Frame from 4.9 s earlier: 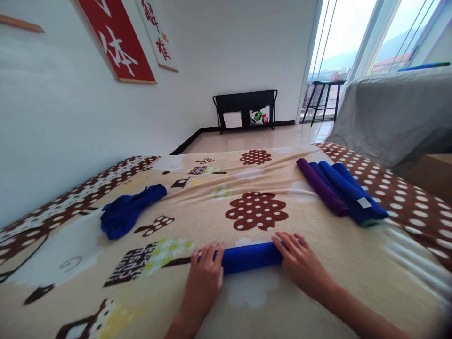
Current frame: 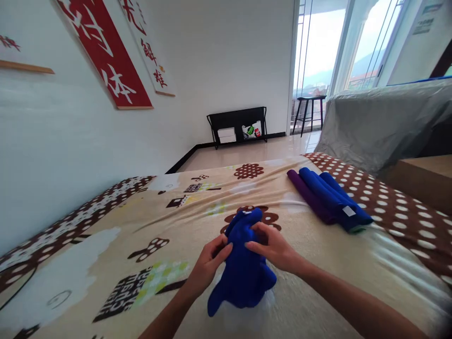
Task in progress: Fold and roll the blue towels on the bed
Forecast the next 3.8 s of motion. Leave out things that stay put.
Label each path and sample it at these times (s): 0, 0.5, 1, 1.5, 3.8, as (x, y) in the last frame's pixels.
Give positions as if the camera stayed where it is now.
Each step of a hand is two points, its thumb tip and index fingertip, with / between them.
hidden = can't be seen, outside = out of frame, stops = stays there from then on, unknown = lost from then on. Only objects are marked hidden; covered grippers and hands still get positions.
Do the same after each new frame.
blue towel with white tag: (242, 262) (249, 257) (276, 275) (253, 260) (244, 286)
left hand: (234, 247)/(229, 255) (216, 227)/(212, 238) (231, 258)/(229, 234) (246, 229)/(249, 227) (150, 254)/(147, 254)
right hand: (243, 244)/(244, 236) (284, 213)/(281, 206) (308, 200)/(300, 185) (239, 282)/(247, 258) (325, 220)/(322, 219)

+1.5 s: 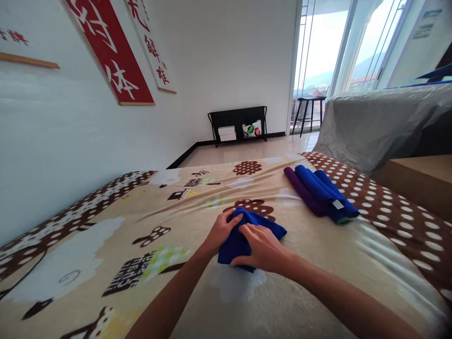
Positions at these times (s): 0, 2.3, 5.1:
blue towel with white tag: (247, 238) (239, 265) hidden
left hand: (242, 214)/(245, 214) (155, 237)/(151, 239) unknown
right hand: (235, 258)/(242, 239) (315, 211)/(313, 211) unknown

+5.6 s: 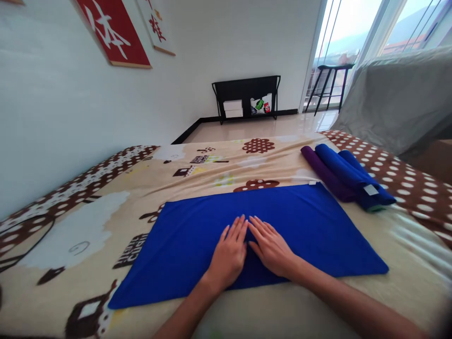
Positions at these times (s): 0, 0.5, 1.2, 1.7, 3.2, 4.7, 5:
blue towel with white tag: (247, 235) (247, 235) (247, 235) (247, 235) (247, 235) (274, 182) (257, 187)
left hand: (240, 246)/(243, 226) (188, 249)/(188, 227) (174, 210)/(174, 201) (205, 204)/(203, 194) (151, 276)/(145, 246) (150, 111)/(150, 105) (143, 101)/(137, 95)
right hand: (257, 246)/(251, 227) (312, 241)/(307, 218) (302, 195)/(300, 184) (277, 195)/(276, 186) (361, 270)/(355, 246) unknown

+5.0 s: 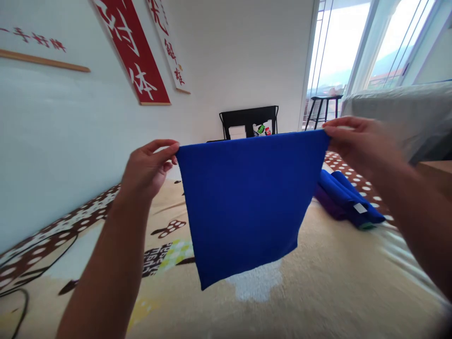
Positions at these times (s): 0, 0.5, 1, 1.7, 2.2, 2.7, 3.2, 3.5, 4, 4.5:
blue towel with white tag: (251, 202) (258, 166) (265, 245) (267, 253) (267, 247) (267, 247) (267, 247) (267, 247) (264, 241) (263, 241)
left hand: (180, 149)/(176, 143) (190, 165)/(187, 157) (218, 298)/(219, 294) (212, 315)/(210, 309) (263, 295)/(269, 269) (258, 285)/(260, 259) (257, 244)/(259, 227) (249, 216)/(249, 207) (231, 207)/(229, 204) (228, 206)/(225, 202)
right hand: (324, 131)/(327, 128) (325, 145)/(324, 136) (329, 288)/(324, 276) (344, 303)/(337, 285) (285, 292)/(273, 269) (281, 282)/(271, 257) (273, 243)/(267, 229) (267, 214)/(264, 206) (284, 202)/(286, 200) (282, 200)/(284, 197)

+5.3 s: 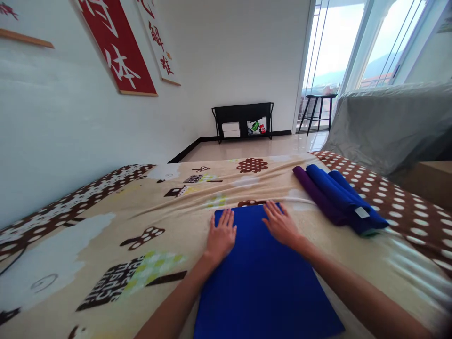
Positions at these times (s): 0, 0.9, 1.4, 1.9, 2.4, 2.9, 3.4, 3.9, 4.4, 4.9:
right hand: (263, 222)/(262, 208) outside/(319, 319) outside/(329, 320) (349, 338)/(335, 323) outside/(292, 331) outside/(317, 319) outside/(343, 333) (340, 327)/(329, 317) (306, 320)/(311, 312) outside/(260, 319)

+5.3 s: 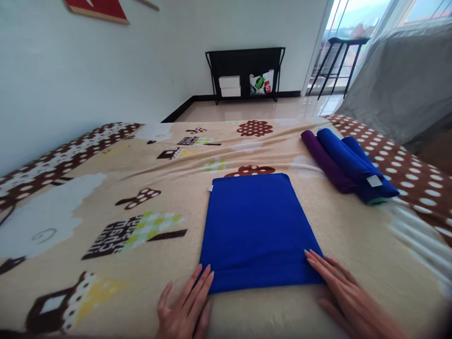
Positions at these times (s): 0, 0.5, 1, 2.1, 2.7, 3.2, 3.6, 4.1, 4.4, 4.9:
blue towel with white tag: (257, 230) (255, 226) (256, 219) (254, 217) (256, 218) (255, 216) (256, 218) (254, 216) (254, 230) (255, 233)
left hand: (204, 301)/(216, 278) (193, 283)/(204, 271) (236, 277)/(245, 261) (229, 256)/(232, 232) (242, 245)/(247, 222) (236, 233)/(240, 214) (200, 232)/(206, 213) (204, 258)/(217, 248) (193, 277)/(210, 262) (245, 285)/(255, 261)
right hand: (319, 296)/(309, 263) (328, 270)/(315, 257) (295, 275)/(278, 257) (285, 256)/(281, 229) (276, 244)/(270, 221) (269, 234)/(262, 215) (306, 225)/(299, 205) (316, 246)/(299, 238) (328, 267)/(310, 257) (284, 280)/(266, 257)

